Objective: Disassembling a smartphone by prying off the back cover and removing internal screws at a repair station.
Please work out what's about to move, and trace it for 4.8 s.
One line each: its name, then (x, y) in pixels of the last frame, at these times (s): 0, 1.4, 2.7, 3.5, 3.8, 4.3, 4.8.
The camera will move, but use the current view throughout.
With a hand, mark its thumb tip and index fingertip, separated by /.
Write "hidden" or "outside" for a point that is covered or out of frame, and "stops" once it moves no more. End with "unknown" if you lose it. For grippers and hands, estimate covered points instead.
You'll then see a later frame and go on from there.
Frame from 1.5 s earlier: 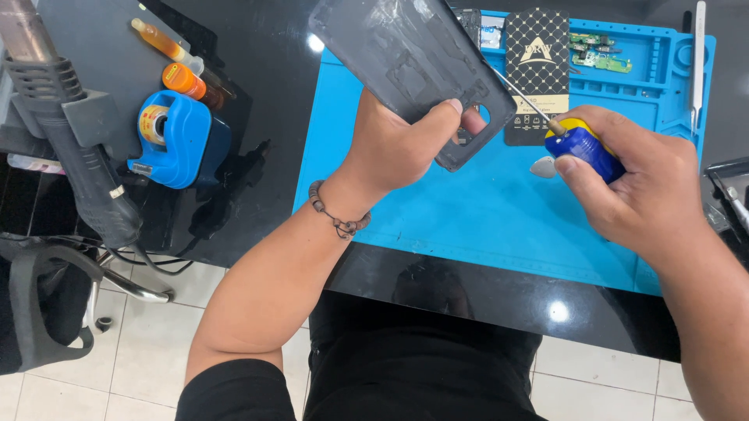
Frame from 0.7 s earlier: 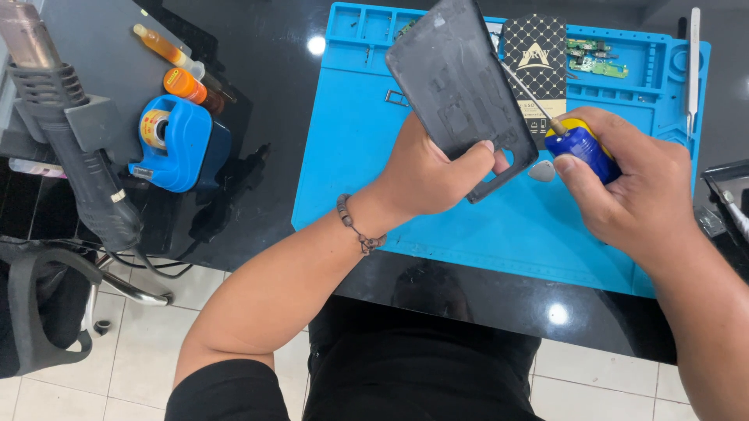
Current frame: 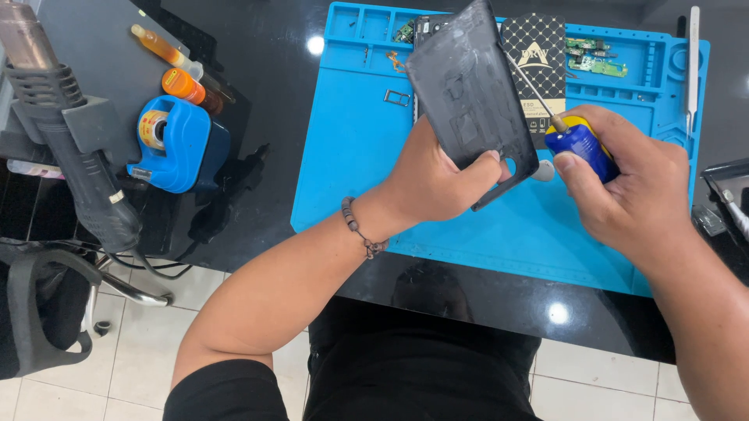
dark gray phone back cover: (472, 99) (401, 50) (333, 52) stops
blue and yellow glue remover tool: (582, 147) (614, 143) (509, 241) (497, 266) (473, 297) (455, 218) (474, 363)
left hand: (500, 154)/(500, 162) (424, 85)/(436, 59) (553, 166)/(538, 204) (567, 202)/(538, 241) (565, 248)/(520, 273) (503, 128)/(492, 174) (548, 282)/(512, 272)
right hand: (567, 156)/(561, 128) (609, 131)/(601, 108) (606, 156)/(592, 136) (626, 138)/(626, 147) outside/(748, 122) outside (733, 233)/outside

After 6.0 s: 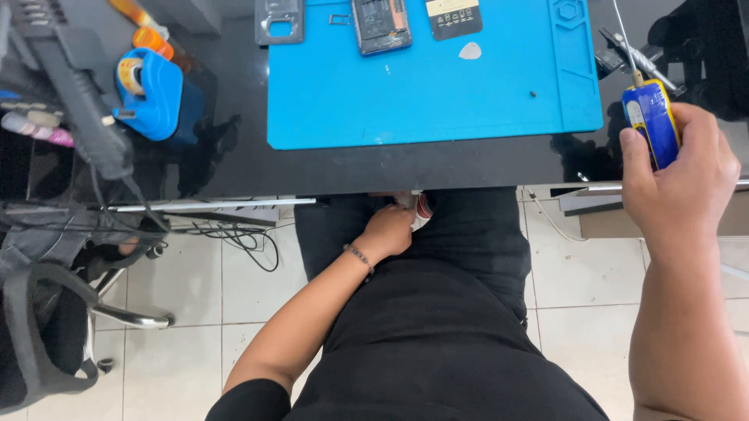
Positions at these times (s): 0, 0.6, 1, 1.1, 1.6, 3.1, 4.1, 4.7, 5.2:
dark gray phone back cover: (280, 12) (280, 12) (280, 12) (280, 12) (280, 12) (280, 12) (280, 12) (301, 11) (309, 23)
blue and yellow glue remover tool: (651, 122) (691, 21) (681, 24) (672, 53) stops
opened smartphone: (380, 21) (380, 21) (380, 21) (380, 21) (380, 21) (380, 21) (380, 21) (376, 17) (401, 68)
left hand: (405, 228)/(407, 231) (400, 199)/(403, 198) (364, 217)/(364, 212) (360, 223)/(360, 218) (349, 229)/(341, 221) (312, 236)/(315, 244) (293, 236)/(308, 234) (318, 23)/outside (314, 25)/outside
right hand: (635, 131)/(667, 114) (665, 28)/(703, 3) (658, 30)/outside (616, 51)/(645, 18) (575, 143)/(579, 158) (526, 187)/(521, 190) (547, 258)/(531, 261) (361, 62)/outside (426, 113)/(416, 22)

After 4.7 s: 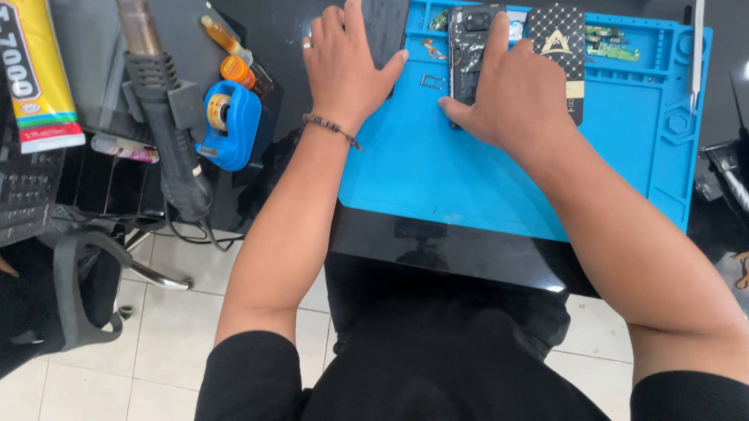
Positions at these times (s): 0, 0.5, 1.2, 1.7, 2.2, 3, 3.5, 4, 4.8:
dark gray phone back cover: (385, 29) (389, 41) (384, 20) (377, 36) (370, 52) stops
opened smartphone: (469, 61) (491, 134) (489, 173) (489, 173) (489, 173) (513, 174) (516, 174) (518, 175) (522, 178)
black and gold screen protector pack: (562, 56) (562, 56) (562, 56) (562, 56) (562, 56) (552, 84) (710, 141) outside outside
silver precision screwdriver: (733, 187) (733, 187) (733, 187) (729, 184) (678, 131) (597, 83) hidden hidden outside
right hand: (442, 104)/(501, 16) (508, 188)/(523, 95) (576, 192)/(596, 144) (738, 213)/outside (700, 117)/(685, 100) (559, 98)/(602, 98) unknown

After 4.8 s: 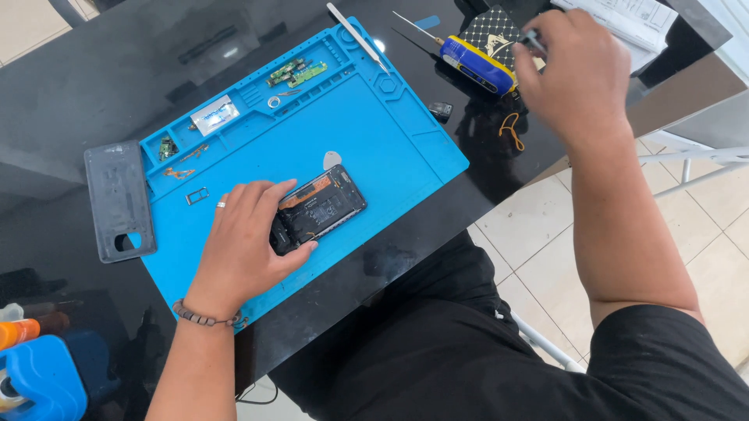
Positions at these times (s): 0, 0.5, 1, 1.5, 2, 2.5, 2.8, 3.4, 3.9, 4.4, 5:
opened smartphone: (315, 209) (315, 209) (310, 211) (303, 220) stops
silver precision screwdriver: (532, 41) (268, 132) (236, 161) (230, 189) (237, 187) (243, 193) (244, 195) (311, 154) (329, 138) (318, 144) (255, 182)
left hand: (312, 245)/(294, 187) (315, 249)/(288, 178) (296, 260)/(255, 221) (208, 208)/(201, 203) (220, 194)/(202, 201) (233, 191)/(213, 200) (239, 189)/(222, 189) (247, 179)/(243, 180) (247, 178)/(243, 181) (250, 178)/(243, 178) (248, 188)/(235, 188)
right hand: (515, 49)/(527, 35) (265, 116)/(252, 96) (259, 160)/(251, 126) (251, 182)/(238, 157) (253, 181)/(245, 154) (254, 198)/(257, 169) (264, 193)/(255, 171) (325, 150)/(332, 144) (337, 127)/(354, 124) (322, 136)/(324, 126) (270, 183)/(271, 150)

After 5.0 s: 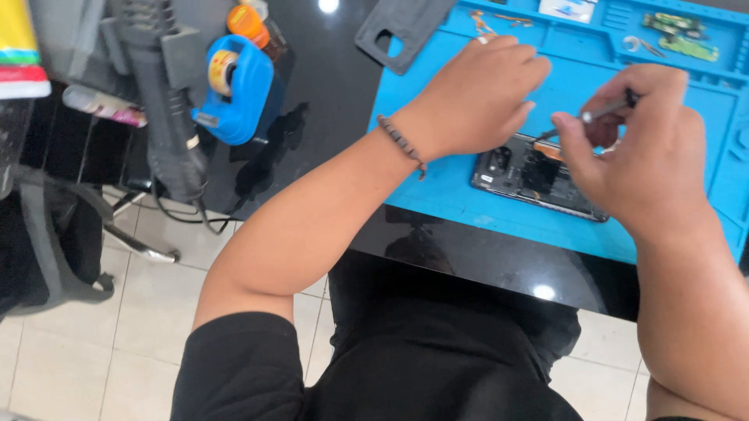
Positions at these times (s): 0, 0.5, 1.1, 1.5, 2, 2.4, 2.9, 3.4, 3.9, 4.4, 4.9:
silver precision screwdriver: (589, 116) (598, 116) (605, 112) (585, 125) (586, 125) (590, 119) (595, 113) (588, 118) (592, 117) (589, 118) (583, 120)
left hand: (529, 104)/(525, 93) (530, 101)/(525, 99) (529, 100)/(528, 98) (530, 112)/(523, 97) (528, 116)/(521, 110) (523, 144)/(512, 129) (520, 166)/(520, 157) (520, 164)/(504, 159) (516, 151)/(502, 161) (515, 150)/(500, 160) (516, 153)/(493, 161)
right hand: (561, 121)/(617, 97) (573, 119)/(598, 128) (581, 111)/(609, 112) (567, 136)/(605, 104) (569, 140)/(602, 102) (563, 123)/(613, 96) (559, 117)/(618, 88) (554, 125)/(614, 88) (580, 134)/(612, 93) (573, 130)/(611, 93) (560, 125)/(607, 96)

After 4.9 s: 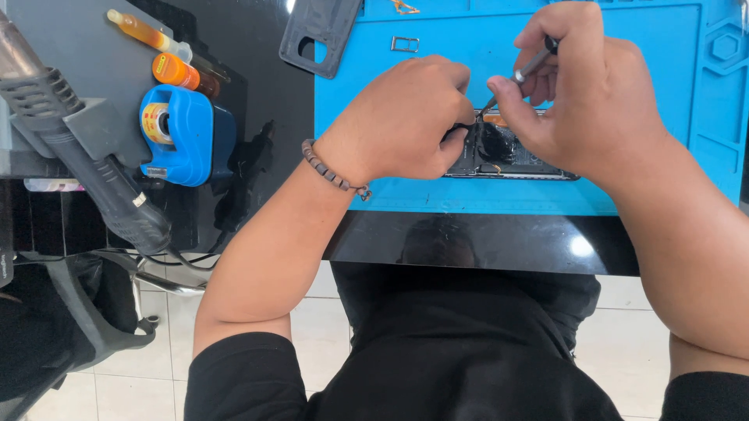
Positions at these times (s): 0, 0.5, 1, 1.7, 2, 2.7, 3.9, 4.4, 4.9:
right hand: (499, 87)/(534, 45) (478, 99)/(533, 46) (506, 103)/(518, 63) (495, 101)/(520, 63) (497, 93)/(528, 56) (496, 99)/(521, 62) (493, 93)/(534, 56) (488, 100)/(527, 57) (506, 103)/(522, 65)

